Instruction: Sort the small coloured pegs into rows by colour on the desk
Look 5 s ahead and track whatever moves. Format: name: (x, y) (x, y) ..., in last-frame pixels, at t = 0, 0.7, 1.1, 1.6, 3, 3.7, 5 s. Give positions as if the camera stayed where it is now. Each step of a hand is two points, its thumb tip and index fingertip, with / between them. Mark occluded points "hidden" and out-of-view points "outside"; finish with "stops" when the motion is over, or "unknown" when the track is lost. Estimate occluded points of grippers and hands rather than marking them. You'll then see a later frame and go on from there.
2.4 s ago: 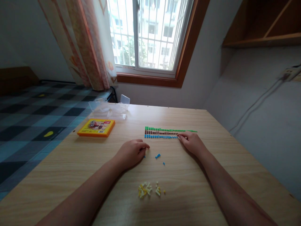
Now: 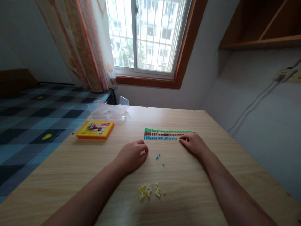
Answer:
left hand: (145, 153)/(147, 155) (146, 153)/(147, 156) (146, 153)/(147, 156) (147, 152)/(149, 155) (144, 146)/(147, 146) (144, 145)/(148, 147) (146, 146)/(148, 148)

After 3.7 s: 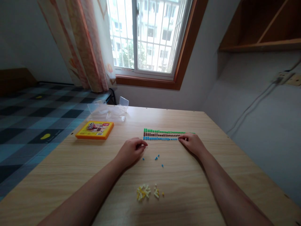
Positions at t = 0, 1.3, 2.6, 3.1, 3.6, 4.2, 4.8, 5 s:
small blue peg: (159, 156) (159, 156) (163, 156) (181, 137) (179, 139) stops
small blue peg: (156, 159) (156, 159) (153, 157) hidden hidden hidden hidden (151, 153)
left hand: (144, 146)/(147, 147) (145, 147)/(148, 149) (151, 158)/(153, 159) (149, 156)/(151, 160) (147, 155)/(149, 157) (147, 155)/(149, 157) (149, 154)/(151, 156) (149, 149)/(150, 151)
right hand: (180, 139)/(178, 139) (179, 139)/(177, 138) (165, 156)/(163, 156) (182, 139)/(179, 139) (181, 139)/(178, 139) (181, 139)/(178, 139) (177, 140)/(173, 141) (164, 149)/(160, 150)

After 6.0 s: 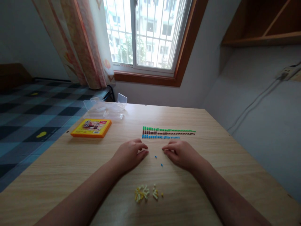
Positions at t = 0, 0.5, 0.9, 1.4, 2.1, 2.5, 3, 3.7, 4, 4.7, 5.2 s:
small blue peg: (163, 149) (181, 138) (180, 138) (181, 137) (180, 138) (180, 138) (180, 138) (180, 138) (180, 138) (180, 138) hidden
small blue peg: (156, 156) (156, 156) (156, 156) (156, 156) (156, 157) (182, 135) (182, 137) stops
small blue peg: (162, 165) (162, 165) (162, 165) (162, 165) (162, 165) (162, 165) (162, 165) (162, 165) (162, 165) (162, 166) (164, 156)
left hand: (146, 151)/(147, 151) (144, 147)/(145, 147) (144, 147)/(146, 145) (144, 146)/(146, 144) (143, 146)/(144, 148) (143, 146)/(143, 149) (141, 145)/(142, 148) (142, 145)/(142, 149) (141, 146)/(141, 149) (140, 148)/(141, 152) (140, 148)/(141, 152)
right hand: (166, 151)/(162, 152) (184, 139)/(180, 139) (183, 138)/(179, 137) (183, 138)/(179, 137) (159, 158)/(155, 161) (182, 136)/(179, 137) (183, 137)/(180, 137) (183, 137)/(180, 137) (183, 137)/(181, 136) (165, 166)/(161, 169) (167, 157)/(164, 159)

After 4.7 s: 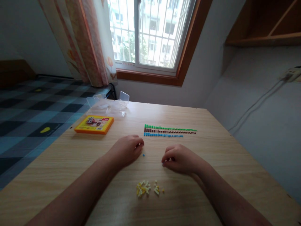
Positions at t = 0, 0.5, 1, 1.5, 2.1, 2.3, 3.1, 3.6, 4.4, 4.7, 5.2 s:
small blue peg: (163, 163) (166, 154) (167, 151) (166, 150) (180, 136) (185, 136) stops
small blue peg: (144, 155) (144, 155) (144, 155) (144, 155) (144, 155) (144, 155) (144, 155) (144, 155) (149, 154) (148, 154) (160, 142)
left hand: (141, 145)/(142, 149) (142, 145)/(142, 149) (142, 145)/(142, 149) (142, 145)/(142, 149) (142, 146)/(142, 150) (141, 145)/(142, 149) (141, 145)/(142, 149) (140, 147)/(142, 151) (145, 154)/(143, 154) (142, 150)/(143, 151) (144, 147)/(142, 147)
right hand: (166, 164)/(162, 166) (168, 154)/(165, 157) (171, 151)/(168, 152) (169, 149)/(167, 150) (181, 138)/(178, 138) (187, 135)/(184, 135) (184, 136)/(182, 135) (184, 135)/(181, 133) (151, 156)/(148, 154) (151, 155)/(146, 152) (162, 143)/(159, 143)

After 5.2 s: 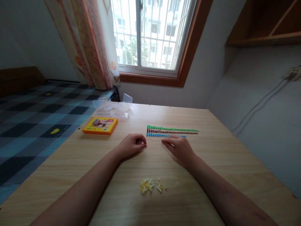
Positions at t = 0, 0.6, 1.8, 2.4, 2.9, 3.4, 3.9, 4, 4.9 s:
small blue peg: (162, 141) (188, 134) (187, 135) (187, 135) (187, 135) (188, 138) stops
left hand: (147, 146)/(145, 146) (145, 155)/(142, 154) (146, 154)/(140, 153) (146, 154)/(140, 153) (147, 158)/(140, 156) (143, 174)/(138, 168) (143, 180)/(139, 169) stops
right hand: (165, 143)/(162, 143) (189, 135)/(186, 135) (187, 135)/(185, 135) (188, 135)/(185, 135) (187, 135)/(185, 135) (163, 155)/(169, 159) (162, 151)/(165, 157) (162, 152)/(164, 157) (154, 184)/(145, 183)

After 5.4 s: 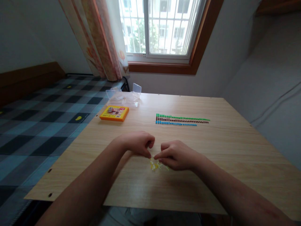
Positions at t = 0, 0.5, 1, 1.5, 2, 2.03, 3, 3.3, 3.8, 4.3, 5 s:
pale yellow pegs: (156, 161) (156, 161) (157, 156) stops
left hand: (148, 158)/(149, 149) (151, 162)/(148, 151) (153, 158)/(148, 149) (151, 159)/(148, 150) (146, 167)/(149, 152) (146, 167)/(148, 152) (151, 161)/(147, 152) stops
right hand: (161, 161)/(154, 161) (163, 162)/(156, 164) (164, 158)/(158, 159) (164, 161)/(159, 162) (163, 168)/(156, 168) (163, 167)/(156, 168) (163, 161)/(159, 163) (166, 163)/(162, 165) (165, 165)/(161, 167) (166, 160)/(162, 162) (168, 166)/(172, 163)

